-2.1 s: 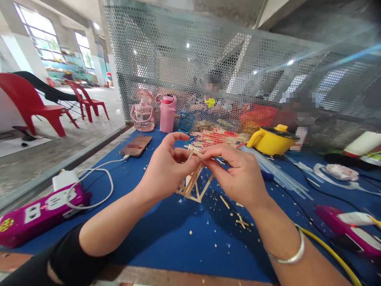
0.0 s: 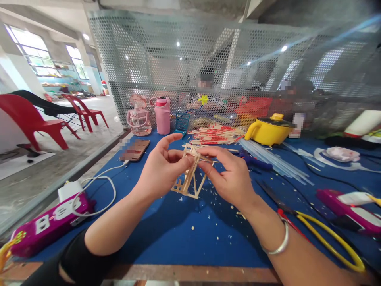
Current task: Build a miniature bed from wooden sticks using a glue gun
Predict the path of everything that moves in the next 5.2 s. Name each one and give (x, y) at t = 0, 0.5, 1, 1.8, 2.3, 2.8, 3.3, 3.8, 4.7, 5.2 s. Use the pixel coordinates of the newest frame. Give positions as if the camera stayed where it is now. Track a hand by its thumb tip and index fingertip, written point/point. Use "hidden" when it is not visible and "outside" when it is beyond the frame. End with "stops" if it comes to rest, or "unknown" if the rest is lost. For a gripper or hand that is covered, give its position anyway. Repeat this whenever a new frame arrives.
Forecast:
left hand: (197, 157)/(184, 137) (195, 152)/(183, 132) (201, 162)/(184, 134) (201, 162)/(186, 134) (200, 162)/(183, 133) (199, 162)/(185, 134) (203, 167)/(192, 134) (202, 165)/(189, 135) stops
right hand: (200, 163)/(197, 154) (206, 160)/(203, 153) (206, 162)/(202, 154) (203, 155)/(200, 155) (200, 155)/(197, 159) (202, 155)/(199, 162) (197, 166)/(204, 165) (207, 165)/(197, 164) (206, 160)/(199, 165) (206, 157)/(198, 162)

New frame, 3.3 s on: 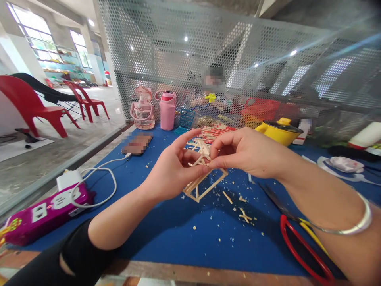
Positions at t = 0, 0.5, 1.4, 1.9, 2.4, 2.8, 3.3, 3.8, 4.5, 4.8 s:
miniature wooden stick bed frame: (204, 173) (201, 173) (201, 172) (202, 171) (202, 165) (203, 167) (202, 164) (202, 163) (204, 164) (205, 164)
left hand: (215, 167)/(203, 131) (213, 165)/(198, 132) (207, 164)/(195, 130) (210, 166)/(196, 131) (211, 160)/(210, 122) (213, 162)/(202, 124) (214, 160)/(209, 117) (211, 158)/(207, 120) (215, 159)/(208, 119) (216, 160)/(210, 118)
right hand: (207, 165)/(214, 164) (218, 165)/(208, 162) (217, 159)/(208, 164) (217, 156)/(208, 160) (220, 152)/(212, 151) (220, 151)/(210, 153) (220, 153)/(212, 152) (223, 154)/(212, 148) (223, 151)/(212, 151) (222, 150)/(212, 154)

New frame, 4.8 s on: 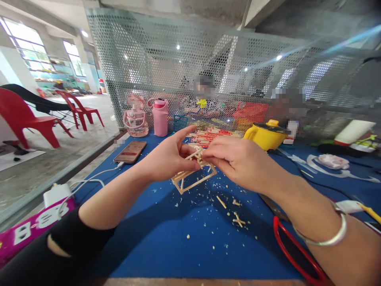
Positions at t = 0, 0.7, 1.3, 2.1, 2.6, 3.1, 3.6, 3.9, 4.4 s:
miniature wooden stick bed frame: (194, 171) (194, 166) (189, 168) (186, 165) stops
blue hot glue gun: hidden hidden (241, 164) (248, 156) (231, 158) (233, 158) (236, 160) (246, 160) (237, 164)
left hand: (204, 167)/(197, 126) (201, 167)/(200, 124) (193, 167)/(185, 132) (187, 163)/(179, 165) (187, 162)/(179, 165) (187, 163)/(179, 167) stops
right hand: (209, 157)/(201, 160) (215, 160)/(207, 150) (255, 174)/(248, 161) (236, 169)/(233, 173) (225, 172)/(219, 173) (225, 171)/(219, 170) (227, 173)/(223, 176) (235, 171)/(227, 165) (230, 173)/(222, 158)

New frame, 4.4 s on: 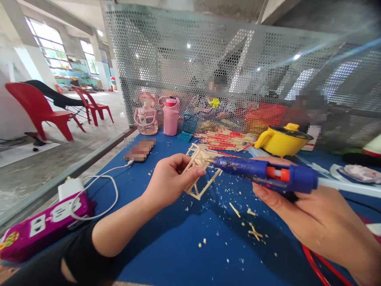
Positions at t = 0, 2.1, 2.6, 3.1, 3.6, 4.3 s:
tiny wooden stick piece: (205, 241) (205, 241) (205, 241) (205, 241) (204, 209) (202, 162)
left hand: (206, 169)/(196, 171) (201, 166)/(194, 168) (201, 174)/(193, 174) (198, 167)/(191, 169) (199, 169)/(194, 174) (201, 173)/(197, 177)

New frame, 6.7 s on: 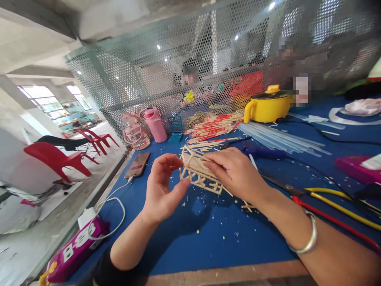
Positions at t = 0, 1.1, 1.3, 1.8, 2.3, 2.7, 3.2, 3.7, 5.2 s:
left hand: (189, 179)/(177, 160) (188, 175)/(174, 154) (187, 174)/(171, 152) (185, 173)/(169, 152) (187, 173)/(171, 152) (184, 175)/(172, 151) (186, 176)/(174, 152) (175, 167)/(173, 154) (185, 177)/(170, 150)

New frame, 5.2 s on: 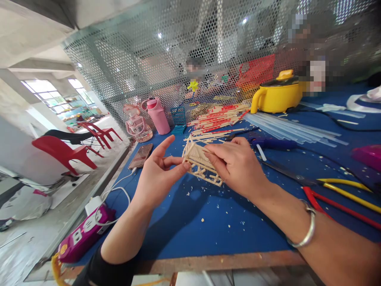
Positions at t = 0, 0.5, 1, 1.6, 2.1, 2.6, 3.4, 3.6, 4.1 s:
miniature wooden stick bed frame: (202, 162) (202, 163) (202, 163) (202, 163) (201, 162) (202, 155) (194, 148) (189, 144) (203, 145)
left hand: (190, 163)/(174, 137) (191, 165)/(177, 137) (190, 163)/(176, 138) (191, 165)/(175, 135) (176, 153)/(169, 137) (174, 145)/(176, 147) (182, 144)/(176, 154) (177, 143)/(172, 151) (173, 139)/(178, 140)
right hand: (207, 154)/(202, 152) (208, 153)/(202, 151) (206, 154)/(201, 152) (207, 153)/(202, 151) (207, 152)/(202, 151) (209, 144)/(205, 144) (197, 120)/(192, 120) (220, 139)/(210, 119) (209, 149)/(211, 130)

